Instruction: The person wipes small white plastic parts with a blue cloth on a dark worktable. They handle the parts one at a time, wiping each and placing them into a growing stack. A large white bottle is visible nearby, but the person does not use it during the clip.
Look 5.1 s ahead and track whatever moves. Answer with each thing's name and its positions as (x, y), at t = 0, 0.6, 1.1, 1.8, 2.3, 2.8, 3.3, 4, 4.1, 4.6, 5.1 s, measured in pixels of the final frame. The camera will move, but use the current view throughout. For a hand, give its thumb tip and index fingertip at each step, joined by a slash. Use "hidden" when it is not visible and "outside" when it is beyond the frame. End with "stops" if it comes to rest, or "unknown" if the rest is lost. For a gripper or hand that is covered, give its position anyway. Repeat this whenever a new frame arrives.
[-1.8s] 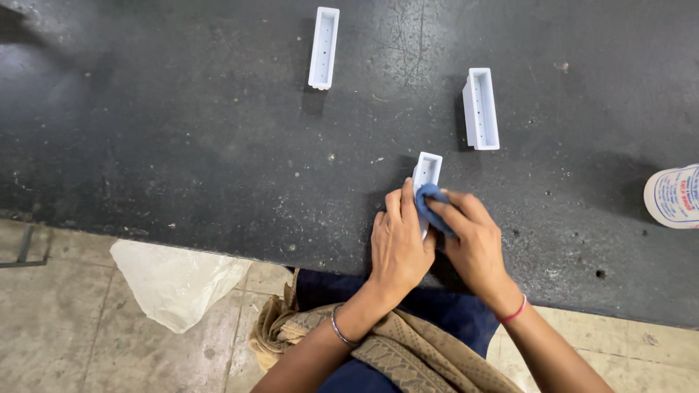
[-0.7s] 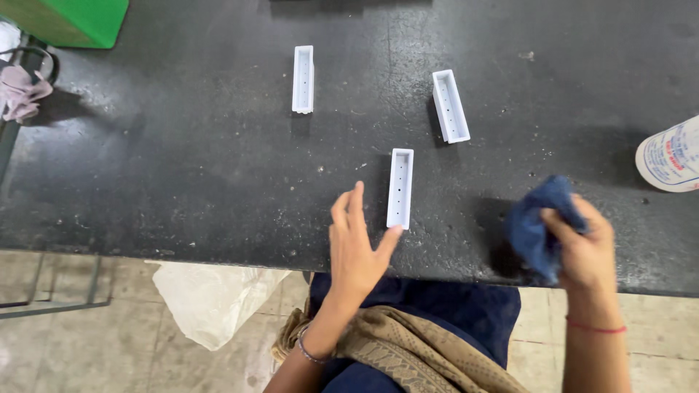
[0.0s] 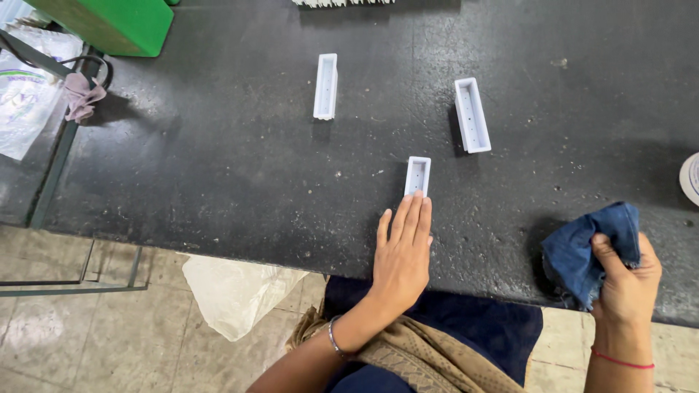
blue cloth: (588, 251) (591, 245) (585, 246) (517, 145) (487, 186) (507, 253) (566, 222) (510, 196) (509, 202) (509, 190) (515, 229)
white rectangular plastic part: (416, 188) (346, 82) stops
white rectangular plastic part: (472, 115) (472, 115) (472, 115) (471, 158) (473, 158) (467, 157) (470, 169) stops
left hand: (429, 238)/(424, 198) (358, 117)/(351, 83) (451, 101)/(435, 80) (467, 152)/(465, 121) (469, 150)/(469, 116) (484, 171)/(464, 121) (488, 187)/(491, 156) (489, 182)/(493, 160) stops
right hand: (595, 243)/(604, 242) (598, 235)/(604, 229) (594, 235)/(602, 227) (519, 137)/(517, 119) (498, 191)/(482, 172) (510, 250)/(506, 234) (574, 198)/(580, 191) (514, 176)/(522, 169) (511, 182)/(520, 174) (511, 175)/(522, 170) (519, 208)/(530, 203)

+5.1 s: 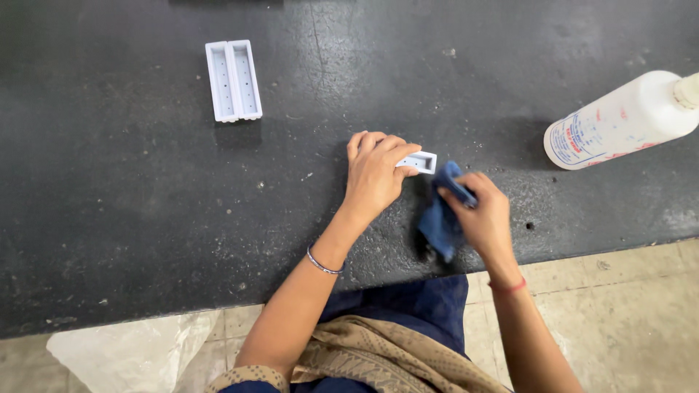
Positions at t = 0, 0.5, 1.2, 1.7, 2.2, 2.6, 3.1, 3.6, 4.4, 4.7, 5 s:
blue cloth: (444, 210) (473, 211) (451, 166) (416, 194) (413, 146) (414, 170) (413, 123) (420, 221) (454, 192) (445, 186) (447, 192)
white rectangular plastic part: (404, 160) (400, 159) (395, 152) (396, 154) (395, 155) (397, 156) (397, 153) (395, 154) (406, 178) stops
left hand: (416, 170)/(418, 148) (409, 173)/(410, 143) (378, 135)/(349, 110) (388, 141)/(376, 117) (390, 146)/(385, 118) (392, 145)/(385, 116) (392, 144)/(384, 115) (391, 145)/(385, 117) (424, 194)/(423, 167) stops
right hand: (445, 190)/(453, 184) (475, 193)/(485, 191) (446, 155)/(452, 142) (415, 197)/(414, 182) (402, 140)/(413, 134) (402, 162)/(415, 158) (403, 117)/(416, 115) (411, 208)/(420, 203) (447, 176)/(460, 169) (435, 172)/(447, 165) (435, 176)/(449, 176)

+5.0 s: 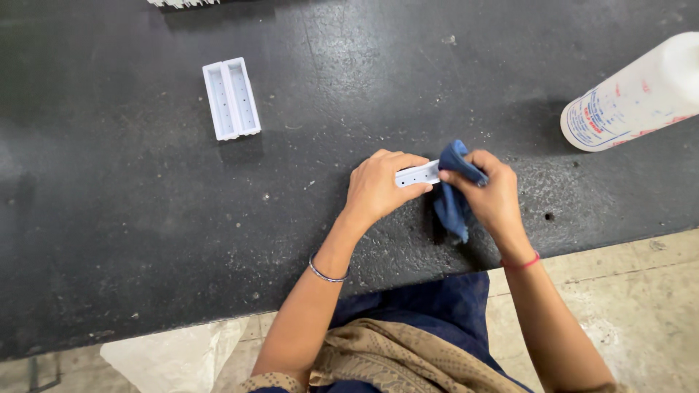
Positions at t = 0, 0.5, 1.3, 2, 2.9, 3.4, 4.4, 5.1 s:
blue cloth: (455, 188) (463, 164) (516, 196) (509, 197) (508, 198) (508, 198) (506, 201) (503, 202)
white rectangular plastic part: (408, 176) (412, 176) (407, 178) (402, 172) (406, 188) (402, 186) (414, 189) (391, 189)
left hand: (427, 188)/(424, 165) (427, 187)/(426, 163) (332, 192)/(332, 182) (378, 191)/(366, 169) (375, 199)/(370, 176) (372, 199)/(366, 175) (390, 204)/(386, 174) (375, 205)/(356, 188)
right hand: (442, 172)/(458, 170) (449, 149)/(460, 145) (512, 176)/(521, 181) (509, 180)/(517, 184) (509, 180)/(518, 185) (509, 179)/(519, 186) (507, 184)/(517, 190) (502, 182)/(510, 185)

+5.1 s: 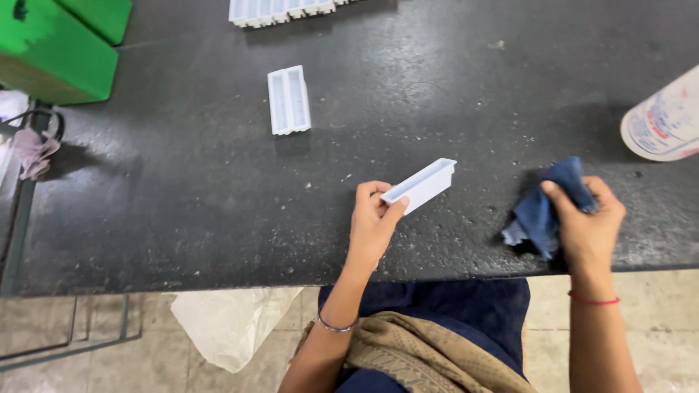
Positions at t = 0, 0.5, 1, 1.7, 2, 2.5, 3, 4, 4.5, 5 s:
blue cloth: (546, 207) (448, 182) (423, 191) (480, 242) (500, 234) (521, 213) (466, 207) (575, 226) (555, 205) (554, 204)
white rectangular plastic part: (421, 186) (420, 190) (421, 189) (424, 186) (426, 185) (460, 210) (456, 214) (462, 206) (441, 200) (440, 198)
left hand: (403, 200)/(388, 184) (392, 201)/(404, 194) (388, 203)/(406, 194) (390, 200)/(405, 192) (401, 203)/(407, 189) (433, 235)/(415, 179) (434, 241)/(414, 180) (439, 215)/(423, 180) (405, 195)/(414, 193) (397, 194)/(408, 192)
right hand: (546, 185)/(556, 189) (446, 171)/(454, 159) (430, 214)/(424, 185) (482, 233)/(481, 224) (501, 223)/(500, 215) (526, 203)/(531, 190) (476, 229)/(469, 202) (585, 208)/(585, 199) (567, 191)/(568, 195) (567, 190)/(567, 192)

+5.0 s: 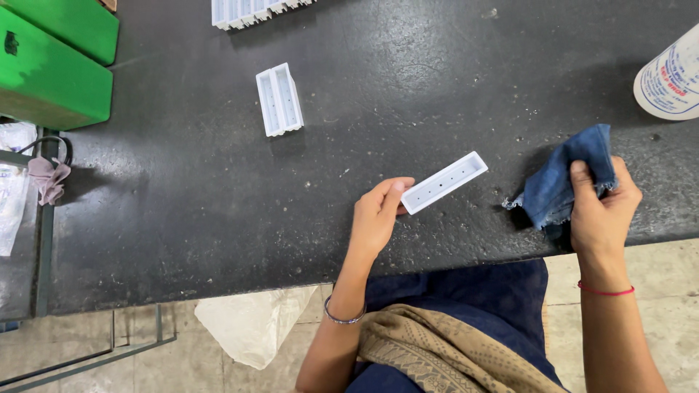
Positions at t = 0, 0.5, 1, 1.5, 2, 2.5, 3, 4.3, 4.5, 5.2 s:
blue cloth: (564, 178) (562, 177) (565, 178) (566, 179) (567, 178) (567, 177) (575, 170) (584, 165) (585, 164) (508, 136)
white rectangular plastic part: (443, 182) (438, 180) (440, 191) (440, 192) (442, 177) (440, 177) (378, 143) (347, 142) (348, 140) (266, 188)
left hand: (399, 182)/(410, 179) (419, 211)/(404, 178) (411, 213)/(405, 188) (410, 212)/(405, 188) (424, 202)/(409, 181) (428, 203)/(411, 182) (365, 169)/(340, 159) (338, 171)/(314, 174) (339, 170)/(317, 175) (266, 215)/(245, 213)
right hand: (576, 162)/(577, 164) (574, 161)/(575, 166) (575, 166)/(577, 167) (578, 167)/(578, 170) (577, 163)/(578, 168) (578, 165)/(578, 168) (587, 161)/(590, 153) (593, 157)/(593, 153) (595, 157)/(596, 154) (510, 104)/(508, 89)

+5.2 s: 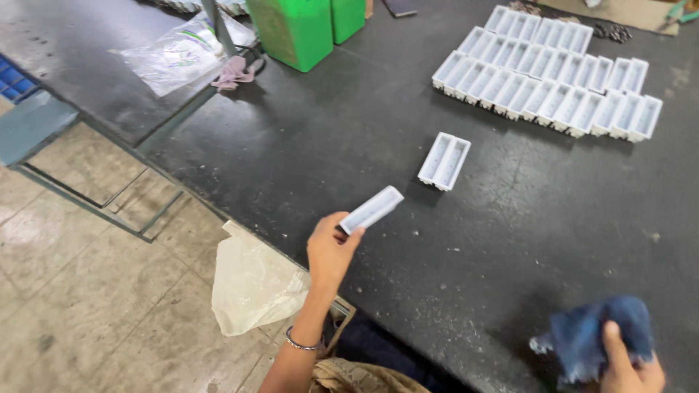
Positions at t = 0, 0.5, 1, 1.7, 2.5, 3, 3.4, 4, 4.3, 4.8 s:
blue cloth: (595, 338) (511, 208) (494, 206) (553, 209) (616, 241) (605, 239) (609, 238) (591, 232) (596, 234) (603, 231)
white rectangular plastic part: (453, 164) (453, 164) (453, 164) (453, 164) (536, 173) (695, 152) (697, 120) outside stops
white rectangular plastic part: (371, 210) (339, 182) (339, 182) (391, 123) stops
white rectangular plastic part: (436, 158) (436, 158) (436, 158) (436, 158) (523, 161) (680, 142) (681, 114) (690, 114) stops
left hand: (360, 229)/(346, 214) (334, 202)/(319, 197) (335, 204)/(315, 194) (412, 145)/(394, 128) (521, 199)/(521, 174) (697, 178)/outside outside (656, 150)/(667, 103) (643, 146)/(635, 100) (564, 180)/(580, 134)
right hand: (618, 316)/(622, 303) (519, 193)/(513, 186) (502, 192)/(500, 183) (572, 198)/(572, 188) (644, 238)/(646, 232) (633, 238)/(627, 231) (628, 229)/(615, 220) (616, 224)/(607, 218) (622, 227)/(613, 222) (626, 224)/(617, 218)

